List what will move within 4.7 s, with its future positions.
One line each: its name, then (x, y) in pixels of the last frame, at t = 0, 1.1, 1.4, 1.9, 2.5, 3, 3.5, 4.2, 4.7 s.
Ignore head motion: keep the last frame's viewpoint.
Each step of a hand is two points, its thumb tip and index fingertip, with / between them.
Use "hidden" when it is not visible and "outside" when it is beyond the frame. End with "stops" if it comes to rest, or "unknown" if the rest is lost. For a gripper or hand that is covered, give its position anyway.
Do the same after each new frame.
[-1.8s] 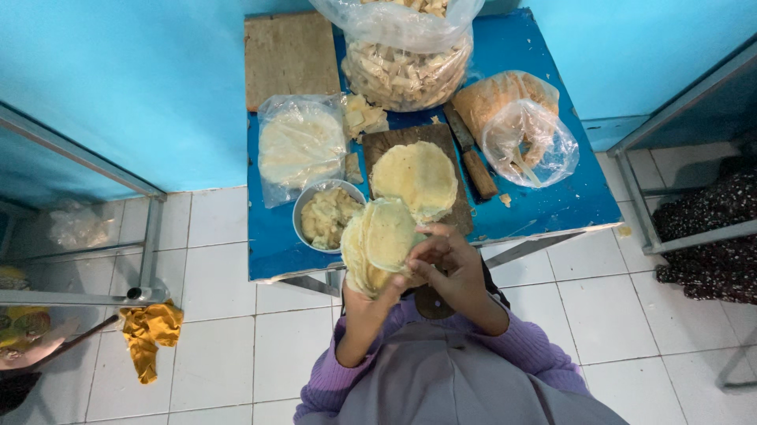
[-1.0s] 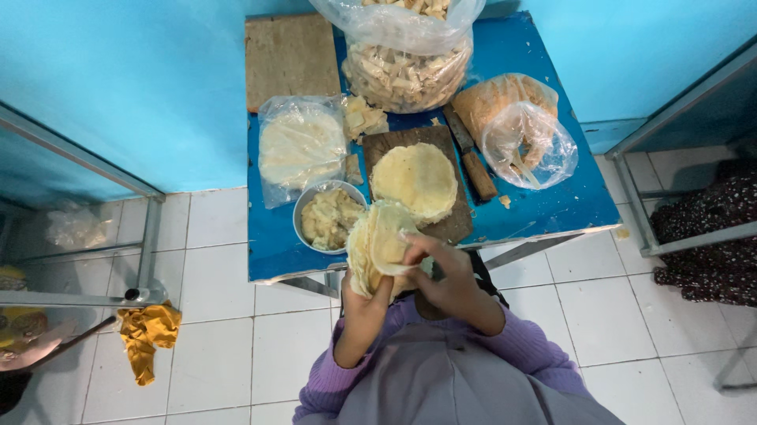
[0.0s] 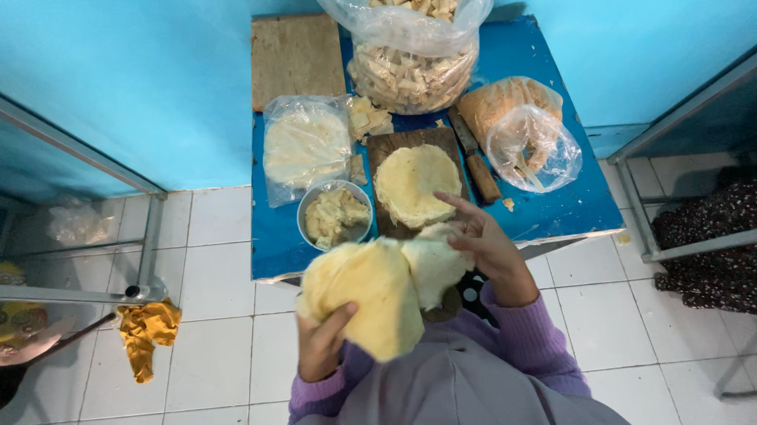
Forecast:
stack of thin round pastry wrappers: (361, 295) (310, 282) stops
thin round pastry wrapper: (435, 262) (418, 185) stops
left hand: (351, 308)/(344, 277) (301, 302)/(279, 276) (302, 299)/(280, 276) (305, 298)/(284, 277) (305, 302)/(286, 284) (307, 301)/(301, 291) (307, 303)/(298, 288) (310, 301)/(302, 288) (305, 302)/(282, 282)
right hand: (448, 243)/(441, 192) (431, 211)/(425, 196) (434, 167)/(432, 138) (423, 172)/(420, 138) (395, 184)/(383, 155) (416, 196)/(411, 162) (426, 220)/(415, 188) (422, 221)/(415, 205) (481, 283)/(464, 267)

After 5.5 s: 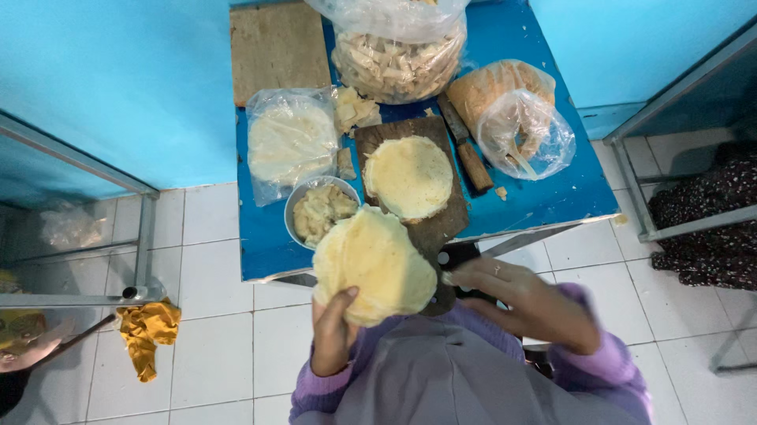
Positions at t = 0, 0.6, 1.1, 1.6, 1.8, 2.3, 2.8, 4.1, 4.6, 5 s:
stack of thin round pastry wrappers: (373, 267) (369, 256) (369, 259) (370, 271) (353, 268) (312, 268) (325, 262) (319, 268) (325, 265) (324, 264)
thin round pastry wrapper: hidden hidden (405, 251) (417, 245) (439, 227) (407, 174) (410, 175) (410, 177) hidden hidden
thin round pastry wrapper: hidden hidden hidden hidden hidden hidden hidden (459, 126) (409, 174) (407, 174)
left hand: (353, 291)/(350, 257) (367, 272)/(367, 249) (380, 269)/(365, 247) (372, 280)/(366, 261) (347, 284)/(334, 258) (311, 282)/(286, 254) (329, 276)/(309, 251) (288, 280)/(283, 256) (295, 277)/(293, 255) (296, 274)/(296, 249)
right hand: (466, 308)/(449, 274) (398, 281)/(402, 256) (424, 245)/(427, 216) (439, 239)/(446, 198) (478, 209)/(485, 174) (427, 179)/(406, 164) (420, 210)/(406, 187) (470, 132)/(473, 120) (416, 200)/(407, 172) (432, 176)/(416, 151)

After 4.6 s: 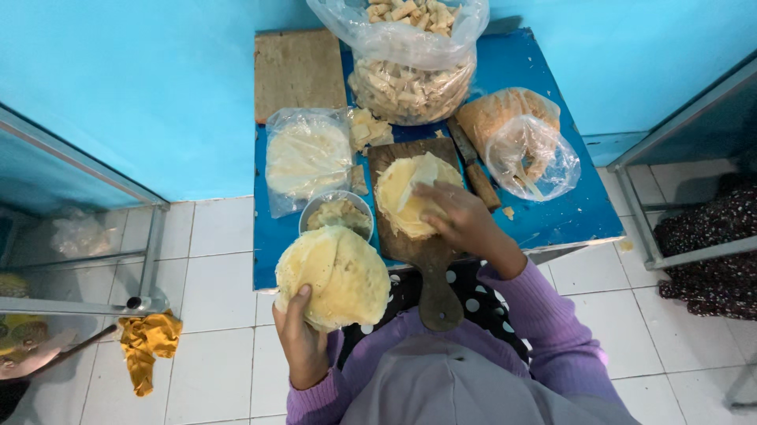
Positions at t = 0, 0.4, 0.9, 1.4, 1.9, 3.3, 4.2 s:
stack of thin round pastry wrappers: (332, 279) (332, 277) (338, 276) (365, 269) (388, 259) (299, 283) (310, 281)
thin round pastry wrapper: hidden hidden hidden hidden hidden (505, 206) (416, 196)
left hand: (303, 289)/(301, 268) (304, 286)/(305, 262) (311, 285)/(309, 262) (337, 292)/(331, 268) (383, 287)/(393, 256) (251, 317)/(260, 276) (263, 311)/(274, 273)
right hand: (424, 218)/(416, 190) (440, 195)/(426, 170) (439, 208)/(428, 191) (422, 271)/(424, 248) (393, 296)/(410, 244) (531, 190)/(552, 172) (443, 200)/(440, 193)

